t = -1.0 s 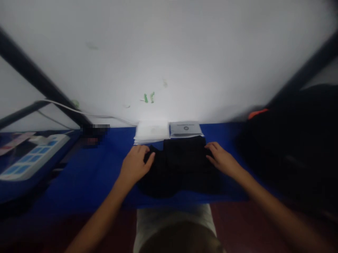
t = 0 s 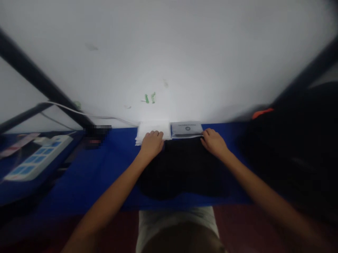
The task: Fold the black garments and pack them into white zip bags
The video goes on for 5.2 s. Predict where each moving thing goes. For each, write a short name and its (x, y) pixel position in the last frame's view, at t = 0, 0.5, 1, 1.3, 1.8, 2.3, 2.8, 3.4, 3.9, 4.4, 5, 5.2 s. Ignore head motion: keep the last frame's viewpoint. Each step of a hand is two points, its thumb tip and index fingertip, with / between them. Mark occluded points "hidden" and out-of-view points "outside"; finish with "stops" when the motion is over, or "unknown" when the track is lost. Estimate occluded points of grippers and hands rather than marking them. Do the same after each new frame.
white ROCKBROS zip bag: (187, 129) (187, 129) (187, 129) (187, 129) (186, 129) (195, 121) (207, 173) (190, 180) (170, 160) (180, 168) (186, 160) (188, 139)
black garment: (182, 169) (182, 169) (182, 171) (183, 171) (178, 178) stops
left hand: (163, 141)/(163, 139) (160, 160)/(160, 159) (158, 189)/(153, 185) (168, 169)/(164, 166) (175, 158)/(176, 152) (176, 158)/(176, 152) (173, 140)/(175, 143) (184, 148)/(178, 154) (160, 135)/(157, 141) (169, 139)/(165, 146) (169, 141)/(168, 146) (171, 143)/(172, 147)
right hand: (202, 138)/(202, 137) (204, 159)/(203, 155) (222, 191)/(217, 183) (208, 168)/(209, 167) (200, 134)/(205, 137) (211, 123)/(213, 122) (198, 136)/(198, 138) (185, 145)/(189, 150) (191, 150)/(198, 154) (190, 153)/(185, 151) (191, 156)/(187, 154) (195, 139)/(194, 137)

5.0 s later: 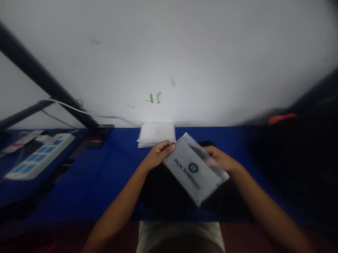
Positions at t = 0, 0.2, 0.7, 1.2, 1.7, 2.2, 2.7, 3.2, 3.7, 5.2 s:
white ROCKBROS zip bag: (194, 169) (197, 146) (185, 138) (179, 130) (158, 129) stops
black garment: hidden (212, 147) (205, 145) (198, 149) (194, 160) (197, 163) (210, 161) (207, 161) (180, 174) (187, 174)
left hand: (175, 146)/(174, 151) (177, 149)/(178, 152) (165, 138)/(162, 143) (167, 138)/(165, 140) (142, 131)/(140, 133) (189, 157)/(188, 148) (214, 171)/(206, 162) (204, 166)/(202, 166) (139, 178)/(142, 162) (173, 147)/(170, 144)
right hand: (199, 165)/(194, 161) (204, 145)/(202, 143) (207, 142)/(206, 137) (203, 145)/(200, 139) (200, 163)/(191, 154) (206, 168)/(196, 161) (206, 157)/(202, 154) (209, 144)/(203, 152) (216, 162)/(210, 156) (212, 144)/(213, 143)

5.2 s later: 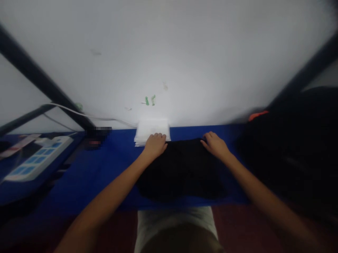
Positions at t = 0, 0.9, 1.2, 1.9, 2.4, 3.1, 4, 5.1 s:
left hand: (167, 144)/(165, 142) (167, 182)/(164, 180) (163, 174)/(161, 158) (184, 161)/(181, 146) (182, 161)/(181, 147) stops
right hand: (202, 140)/(203, 139) (213, 189)/(216, 190) (208, 189)/(207, 184) (182, 149)/(183, 149) (181, 153)/(182, 154) (182, 152)/(183, 154) (182, 153)/(183, 154) (182, 159)/(179, 145)

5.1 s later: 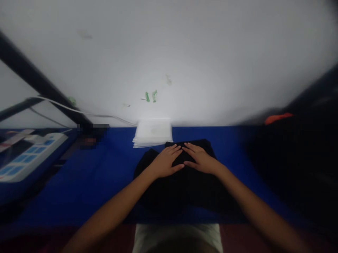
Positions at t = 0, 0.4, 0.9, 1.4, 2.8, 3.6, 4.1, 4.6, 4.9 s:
black garment: (183, 178) (183, 178) (183, 178) (183, 178) (183, 176) (184, 173) (185, 176) (181, 177) (175, 179)
left hand: (184, 167)/(183, 151) (184, 167)/(184, 151) (184, 167)/(184, 151) (184, 172)/(185, 158) (139, 193)/(142, 195) (169, 149)/(168, 143) (169, 162)/(173, 162) (143, 170)/(139, 164) (137, 169)/(134, 162)
right hand: (185, 164)/(182, 148) (185, 164)/(182, 148) (185, 164)/(182, 148) (186, 163)/(183, 149) (235, 198)/(231, 195) (210, 149)/(209, 140) (223, 161)/(217, 158) (221, 179)/(217, 177) (203, 173)/(203, 174)

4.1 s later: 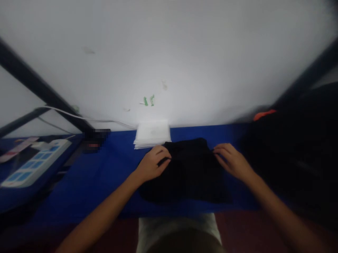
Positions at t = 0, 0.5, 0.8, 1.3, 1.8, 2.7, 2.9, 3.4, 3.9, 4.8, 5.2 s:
white ROCKBROS zip bag: (153, 132) (153, 132) (153, 132) (153, 132) (153, 132) (154, 132) (154, 132) (155, 130) (170, 142) (174, 153) (171, 155)
black garment: (184, 171) (181, 173) (175, 175) (192, 166) (203, 165) (195, 157) (194, 156) (193, 155) (187, 151) (188, 161) (187, 164)
left hand: (168, 159)/(172, 159) (144, 168)/(141, 164) (139, 167)/(136, 161) (193, 183)/(197, 174) (192, 165)/(184, 153) (153, 140)/(154, 137) (146, 143)/(148, 140) (147, 139)/(151, 136) (164, 155)/(164, 148) (177, 181)/(174, 181) (179, 187)/(176, 180)
right hand: (217, 156)/(212, 154) (216, 172)/(213, 171) (199, 167)/(199, 168) (183, 159)/(183, 158) (217, 164)/(219, 149) (207, 168)/(199, 160) (207, 165)/(198, 154) (206, 165)/(200, 155) (192, 164)/(190, 153) (186, 164)/(186, 159) (185, 157)/(184, 152)

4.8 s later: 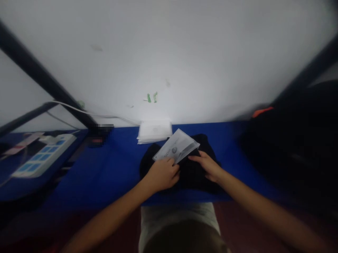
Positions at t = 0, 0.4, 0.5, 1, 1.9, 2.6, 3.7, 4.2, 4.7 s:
white ROCKBROS zip bag: (176, 147) (173, 149) (174, 148) (174, 151) (170, 154) (168, 157) (171, 157) (184, 128) (187, 128)
black garment: (189, 155) (188, 158) (187, 159) (186, 159) (181, 159) (178, 162) hidden hidden hidden
left hand: (179, 173)/(175, 174) (180, 179)/(178, 172) (178, 175)/(179, 170) (180, 174)/(179, 173) (173, 174)/(171, 177) (163, 177)/(169, 177) (159, 169)/(164, 169) (166, 181)/(168, 175) (159, 193)/(167, 183)
right hand: (188, 157)/(187, 153) (186, 150)/(185, 147) (185, 151)/(184, 146) (179, 152)/(178, 146) (178, 159)/(179, 157) (181, 163)/(180, 161) (188, 156)/(184, 148) (192, 129)/(188, 129) (184, 137)/(182, 128)

